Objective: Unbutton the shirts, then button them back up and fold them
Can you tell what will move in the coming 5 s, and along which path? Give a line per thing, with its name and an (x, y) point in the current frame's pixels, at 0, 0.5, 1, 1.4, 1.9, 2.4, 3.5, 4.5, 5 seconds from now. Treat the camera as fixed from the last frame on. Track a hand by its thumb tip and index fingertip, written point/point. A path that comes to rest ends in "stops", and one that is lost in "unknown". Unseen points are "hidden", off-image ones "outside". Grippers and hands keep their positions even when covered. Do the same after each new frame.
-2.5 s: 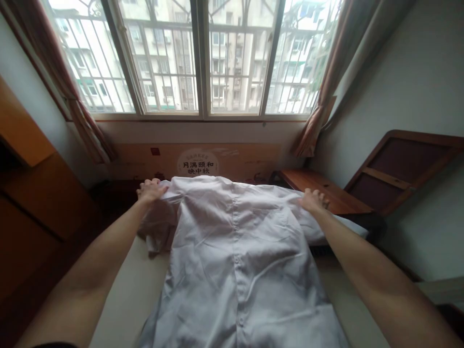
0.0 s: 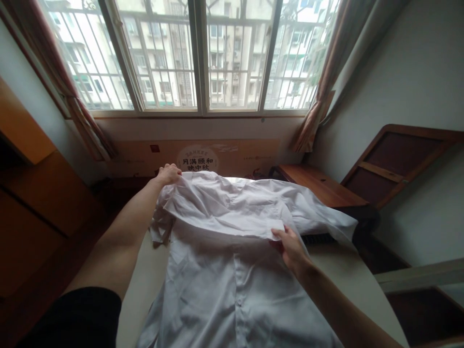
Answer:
white long-sleeved button-up shirt: (236, 253) (236, 249) (235, 248) (240, 257) (245, 265) (257, 271) (238, 263) (235, 249) (234, 259)
left hand: (180, 178)/(181, 178) (190, 165)/(189, 164) (197, 185)/(195, 174) (199, 194)/(195, 183) (247, 253)/(251, 234) (226, 210)/(240, 214) (222, 306)/(230, 275) (246, 343)/(260, 316) (183, 192)/(176, 195)
right hand: (273, 229)/(275, 223) (246, 311)/(240, 289) (208, 330)/(200, 288) outside/(195, 325) unknown

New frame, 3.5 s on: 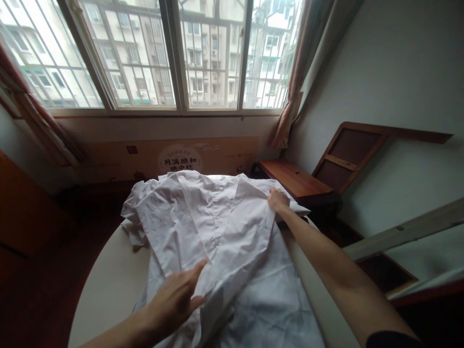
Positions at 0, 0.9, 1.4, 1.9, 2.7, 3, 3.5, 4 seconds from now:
white long-sleeved button-up shirt: (218, 253) (213, 241) (213, 249) (214, 249) (230, 254) (239, 258) (239, 263) (222, 273)
left hand: (204, 295)/(211, 265) (224, 322)/(238, 297) (162, 193)/(156, 195) (158, 198)/(155, 192) (177, 171)/(178, 167) (223, 180)/(220, 182) (197, 278)/(202, 242) (133, 277)/(133, 283)
right hand: (267, 195)/(268, 192) (229, 196)/(230, 186) outside/(121, 344) outside outside (221, 329)/(220, 335) (218, 321)/(222, 264) outside

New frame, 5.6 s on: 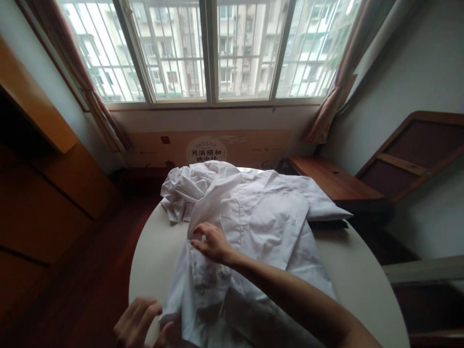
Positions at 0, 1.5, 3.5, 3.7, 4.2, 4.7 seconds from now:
white long-sleeved button-up shirt: (248, 246) (240, 243) (241, 239) (243, 238) (250, 237) (264, 252)
left hand: (171, 314)/(171, 303) (180, 177)/(171, 178) (185, 180)/(182, 181) (187, 180)/(181, 179) (185, 166)/(183, 168) (265, 198)/(268, 193)
right hand: (191, 244)/(192, 234) (213, 249)/(210, 228) (148, 321)/(136, 303) (151, 299)/(135, 293) (168, 317)/(166, 315) (209, 319)/(213, 322)

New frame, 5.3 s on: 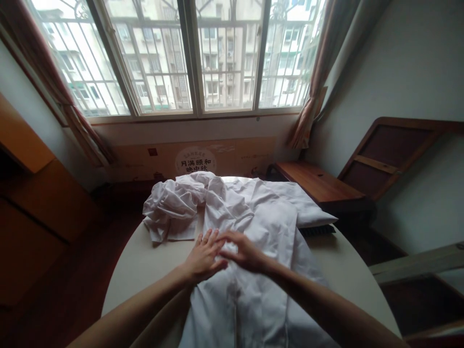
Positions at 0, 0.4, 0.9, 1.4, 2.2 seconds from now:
white long-sleeved button-up shirt: (250, 263) (247, 250) (247, 245) (246, 243) (244, 242)
left hand: (226, 264)/(226, 240) (232, 204)/(231, 189) (226, 204)/(221, 200) (229, 192)/(223, 194) (207, 189)/(209, 188)
right hand: (221, 253)/(216, 245) (235, 193)/(229, 187) (233, 191)/(231, 192) (227, 195)/(231, 197) (220, 189)/(221, 190)

